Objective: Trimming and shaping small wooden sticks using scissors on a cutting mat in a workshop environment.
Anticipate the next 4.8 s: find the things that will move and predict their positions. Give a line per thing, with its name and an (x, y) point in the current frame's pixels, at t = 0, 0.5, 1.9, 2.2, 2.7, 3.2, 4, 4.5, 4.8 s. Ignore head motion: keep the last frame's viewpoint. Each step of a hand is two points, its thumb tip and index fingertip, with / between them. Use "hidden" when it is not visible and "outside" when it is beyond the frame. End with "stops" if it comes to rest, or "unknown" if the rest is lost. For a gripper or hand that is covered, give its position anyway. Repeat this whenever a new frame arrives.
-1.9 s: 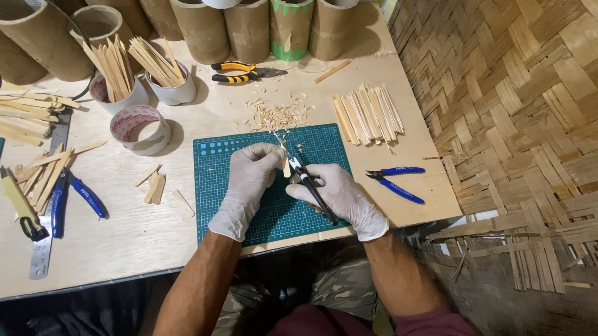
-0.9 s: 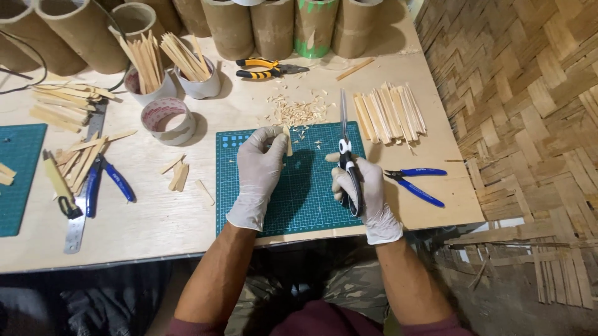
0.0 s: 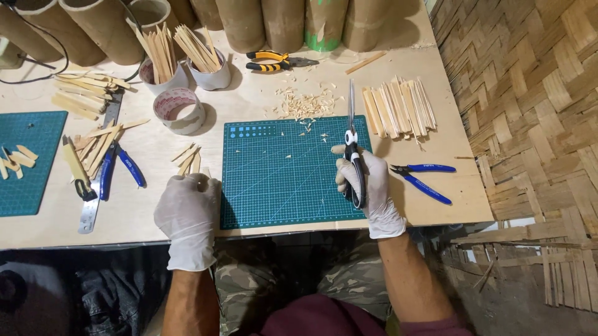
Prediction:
black and white scissors: (351, 145) (350, 145) (327, 154) (327, 154) (325, 155) (322, 156) (329, 150) (324, 141) (320, 144)
short tapered wooden piece: hidden hidden (303, 132) (305, 131) (306, 137) (304, 139) (301, 127) (301, 118) (301, 113)
left hand: (216, 182)/(208, 184) (252, 156)/(250, 155) (314, 131)/(313, 130) (313, 129)/(313, 128) (313, 132)/(314, 137) (309, 132)/(311, 137) (301, 122)/(302, 126) (301, 120)/(297, 121) (302, 119)/(297, 120)
right hand: (336, 160)/(334, 150) (334, 161)/(333, 150) (315, 175)/(317, 160) (314, 174)/(318, 158) (310, 173)/(313, 164) (307, 174)/(313, 171) (317, 170)/(318, 162) (311, 164)/(315, 146) (308, 165)/(309, 152)

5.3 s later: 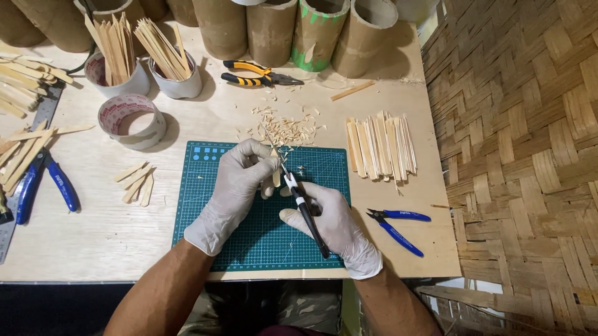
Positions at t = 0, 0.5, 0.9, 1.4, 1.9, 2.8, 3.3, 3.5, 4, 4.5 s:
black and white scissors: (292, 187) (294, 187) (294, 188) (295, 188) (295, 188) (298, 190) (297, 189) (305, 180) (321, 174) (321, 177)
short tapered wooden piece: (276, 170) (278, 171) (279, 173) (280, 175) (279, 175) (282, 179) (282, 181) (279, 170) (239, 159) hidden
left hand: (281, 162)/(275, 162) (284, 162)/(275, 165) (284, 163)/(275, 166) (287, 164)/(276, 169) (286, 165)/(275, 169) (291, 172)/(280, 175) (290, 171)/(280, 173) (287, 163)/(280, 164) (246, 160)/(245, 154) (160, 186)/(122, 159)
right hand: (277, 212)/(280, 193) (278, 212)/(283, 202) (279, 212)/(285, 203) (282, 215)/(283, 198) (280, 215)/(283, 203) (284, 219)/(287, 207) (284, 213)/(292, 217) (289, 204)/(291, 196) (306, 186)/(319, 178) (302, 186)/(318, 186)

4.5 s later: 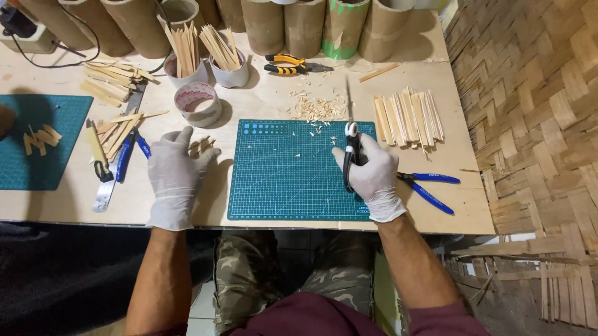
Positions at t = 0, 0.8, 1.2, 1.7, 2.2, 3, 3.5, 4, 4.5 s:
black and white scissors: (351, 136) (354, 172) (341, 170) (331, 171) stops
long flat wooden stick: hidden hidden hidden hidden hidden (400, 148) (288, 162) (326, 156) (311, 163)
long flat wooden stick: hidden hidden hidden hidden hidden (399, 148) (280, 163) (290, 172) (289, 174)
left hand: (219, 151)/(191, 129) (271, 199)/(265, 166) (302, 193)/(297, 173) (292, 169)/(314, 160) (293, 166)/(312, 155) (304, 165)/(306, 150) (290, 157)/(293, 151) (298, 158)/(297, 152) (197, 137)/(193, 130)
right hand: (335, 144)/(349, 144) (342, 196)/(363, 164) (342, 184)/(350, 171) (416, 150)/(408, 138) (415, 154)/(420, 133) (394, 160)/(401, 146) (302, 178)/(303, 178) (323, 173)/(324, 172) (315, 178)/(319, 181)

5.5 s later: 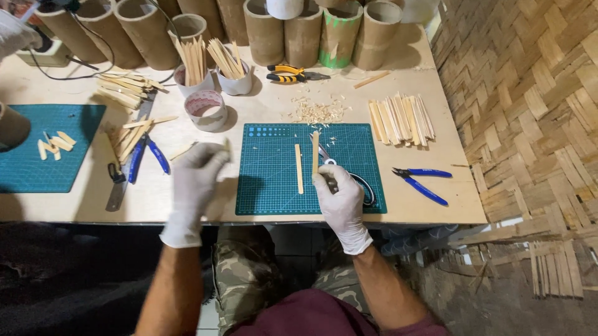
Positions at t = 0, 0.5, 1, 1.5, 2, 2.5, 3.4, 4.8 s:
long flat wooden stick: (316, 157) (293, 160) (284, 170) (281, 169) (263, 163) (265, 159) (279, 169) (276, 172)
short tapered wooden piece: (226, 147) (280, 179) (284, 176) (282, 177) (274, 174) (273, 179) hidden hidden
left hand: (232, 153)/(231, 149) (286, 178)/(284, 173) (284, 177)/(282, 173) (281, 181)/(278, 175) (276, 175)/(273, 175) (276, 177)/(272, 179) stops
right hand: (314, 175)/(318, 172) (295, 169)/(294, 167) (289, 175)/(283, 171) (286, 182)/(280, 174) (290, 183)/(284, 170) (280, 182)/(276, 176) (275, 178)/(278, 166) (272, 177)/(276, 169)

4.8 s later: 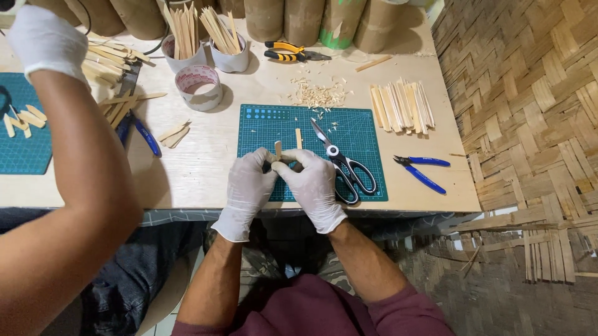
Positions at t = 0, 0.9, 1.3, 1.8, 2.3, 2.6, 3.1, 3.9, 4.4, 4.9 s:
black and white scissors: (335, 155) (335, 155) (335, 155) (335, 155) (335, 155) (335, 155) (335, 155) (357, 135) (376, 181) (351, 220)
long flat wooden stick: (278, 157) (288, 142) (291, 145) (296, 139) (300, 144) (295, 140) (298, 141) (301, 145) (304, 149) (320, 171)
left hand: (278, 166)/(274, 164) (281, 159)/(289, 158) (295, 161)/(303, 160) (297, 152)/(302, 153) (299, 156)/(305, 157) (295, 153)/(302, 157) (295, 157)/(301, 151) (298, 158)/(304, 160) (298, 161)/(304, 166) (308, 182)/(314, 192)
right hand: (276, 163)/(280, 153) (281, 150)/(287, 151) (288, 151)/(293, 152) (303, 146)/(300, 143) (312, 164)/(310, 152) (358, 153)/(356, 151) (320, 191)/(352, 119) (354, 160)/(351, 137) (370, 233)/(355, 180) (345, 248)/(339, 221)

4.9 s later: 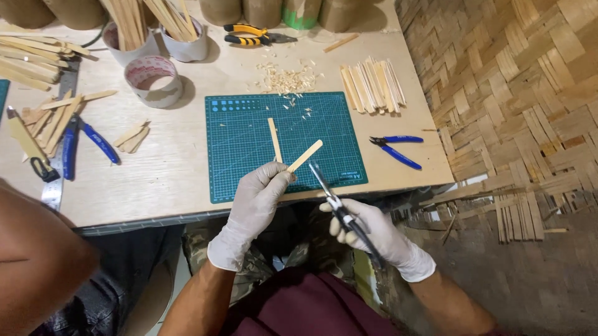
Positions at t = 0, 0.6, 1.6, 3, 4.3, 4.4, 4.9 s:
black and white scissors: (336, 205) (316, 198) (303, 192) (266, 175) (268, 182) (270, 182) (274, 193)
long flat wooden stick: (300, 161) (307, 172) (293, 167) (262, 161) (264, 166) (265, 166) (266, 175)
left hand: (289, 173)/(296, 183) (304, 181)/(313, 191) (282, 180)/(287, 190) (255, 178)/(262, 178) (255, 181)/(259, 184) (254, 182)/(259, 184) (258, 192)/(263, 196)
right hand: (334, 235)/(324, 208) (320, 229)/(308, 197) (312, 222)/(300, 193) (262, 186)/(270, 198) (268, 199)/(275, 206) (269, 198)/(276, 206) (275, 214)/(275, 214)

